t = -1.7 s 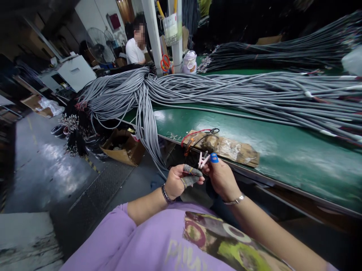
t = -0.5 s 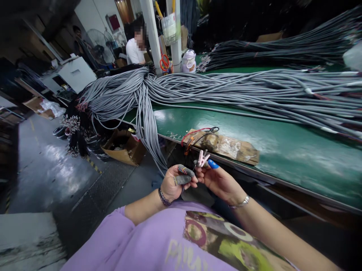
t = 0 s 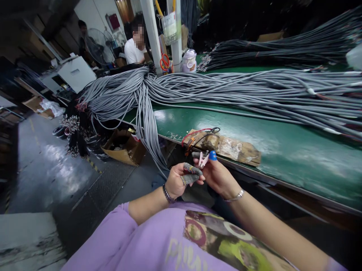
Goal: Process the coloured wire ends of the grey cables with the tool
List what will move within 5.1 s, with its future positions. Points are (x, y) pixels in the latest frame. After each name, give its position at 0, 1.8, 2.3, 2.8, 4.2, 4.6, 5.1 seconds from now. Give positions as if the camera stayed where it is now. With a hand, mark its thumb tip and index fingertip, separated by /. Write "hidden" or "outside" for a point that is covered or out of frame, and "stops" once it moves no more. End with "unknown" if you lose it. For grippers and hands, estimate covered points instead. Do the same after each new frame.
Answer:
bunch of grey cables with coloured wire ends: hidden hidden hidden (175, 106) (258, 179) (187, 211) (184, 181)
single grey cable: (183, 186) (176, 190) (165, 180) hidden hidden hidden hidden
left hand: (200, 177)/(197, 174) (192, 171)/(192, 165) (172, 116)/(169, 106) (177, 112)/(172, 105) (242, 184)/(239, 175) (182, 216)/(176, 209) (186, 216)/(190, 201)
right hand: (210, 152)/(196, 161) (235, 178)/(231, 176) (261, 148)/(258, 142) unknown

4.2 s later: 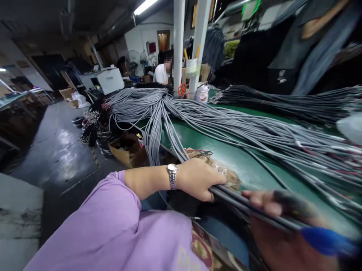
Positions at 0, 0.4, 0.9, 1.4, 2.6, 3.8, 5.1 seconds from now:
bunch of grey cables with coloured wire ends: (226, 195) (165, 208) (171, 186) (171, 198) (161, 170) (171, 187) (167, 180)
left hand: (213, 196)/(214, 189) (160, 216)/(157, 209) (164, 218)/(172, 208) (172, 216)/(177, 206) (173, 173)/(175, 178) (183, 198)/(175, 201) (180, 185)/(173, 193)

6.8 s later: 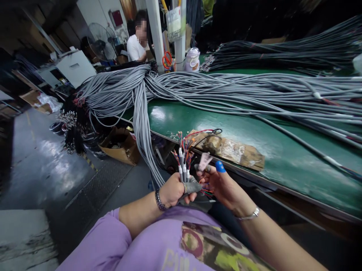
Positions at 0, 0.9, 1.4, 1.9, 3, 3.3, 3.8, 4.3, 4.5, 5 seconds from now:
bunch of grey cables with coloured wire ends: (184, 174) (182, 174) (185, 171) (183, 172) (182, 171) (181, 176) (186, 182) (184, 178) (186, 179) (180, 178)
left hand: (204, 184)/(195, 191) (202, 179)/(196, 190) (206, 175)/(200, 186) (204, 177)/(199, 189) (201, 173)/(197, 182) (200, 178)/(195, 189) (205, 188)/(198, 197) (203, 183)/(199, 192) (205, 185)/(200, 195) (199, 183)/(197, 191)
right hand: (217, 163)/(200, 170) (218, 162)/(202, 170) (213, 154)/(199, 160) (216, 154)/(200, 160) (212, 152)/(199, 159) (216, 157)/(200, 165) (199, 180)/(198, 182) (210, 174)/(204, 178) (201, 181)/(202, 186) (200, 177)/(197, 180)

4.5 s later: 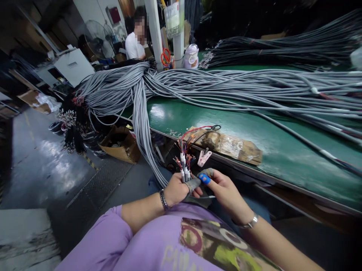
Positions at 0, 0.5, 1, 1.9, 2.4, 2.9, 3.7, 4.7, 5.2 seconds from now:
bunch of grey cables with coloured wire ends: (186, 175) (180, 174) (180, 175) (177, 174) (172, 168) (182, 166) (186, 167) (183, 168) (179, 169)
left hand: (205, 180)/(200, 191) (199, 178)/(197, 186) (197, 176)/(196, 188) (193, 173)/(193, 184) (189, 169)/(187, 176) (204, 170)/(199, 177) (207, 172)/(202, 179) (203, 171)/(199, 177) (199, 174)/(195, 182)
right hand: (200, 176)/(202, 182) (200, 173)/(197, 176) (199, 173)/(203, 179) (195, 174)/(200, 180) (208, 170)/(206, 180) unknown

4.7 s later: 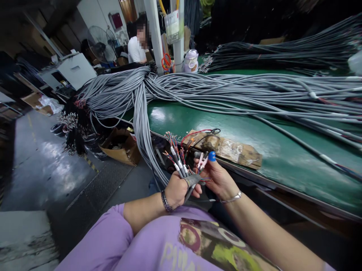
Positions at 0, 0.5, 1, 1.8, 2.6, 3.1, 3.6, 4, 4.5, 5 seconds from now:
bunch of grey cables with coloured wire ends: (182, 171) (178, 172) (182, 169) (182, 179) (182, 177) (185, 180) (180, 179) (181, 180) (183, 180) (181, 174)
left hand: (202, 174)/(198, 181) (199, 178)/(195, 185) (203, 175)/(198, 182) (200, 182)/(196, 192) (200, 181)/(196, 192) (204, 185)/(199, 196) (198, 183)/(197, 193) (199, 184)/(197, 193) (200, 182)/(196, 194) (199, 175)/(198, 184)
right hand: (208, 152)/(198, 159) (209, 153)/(200, 158) (208, 154)/(197, 157) (200, 180)/(199, 181) (202, 178)/(200, 178) (200, 179)/(201, 181) (199, 178)/(199, 180) (204, 173)/(203, 177) (198, 180)/(202, 184) (210, 156)/(202, 165)

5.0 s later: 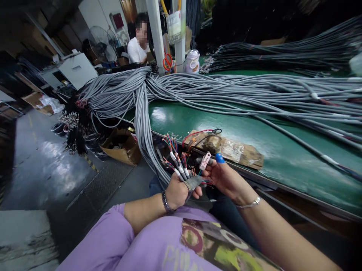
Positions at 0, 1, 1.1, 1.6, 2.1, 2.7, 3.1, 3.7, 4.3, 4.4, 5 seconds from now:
bunch of grey cables with coloured wire ends: (182, 174) (185, 172) (185, 175) (196, 186) (187, 177) (179, 176) (179, 176) (182, 178) (182, 179) (180, 175) (185, 166)
left hand: (201, 175)/(199, 184) (205, 175)/(201, 183) (204, 177)/(201, 186) (215, 200)/(203, 204) (205, 181)/(201, 190) (197, 179)/(197, 188) (196, 179)/(196, 189) (200, 181)/(197, 194) (200, 184)/(198, 193) (199, 182)/(199, 192) (203, 174)/(203, 184)

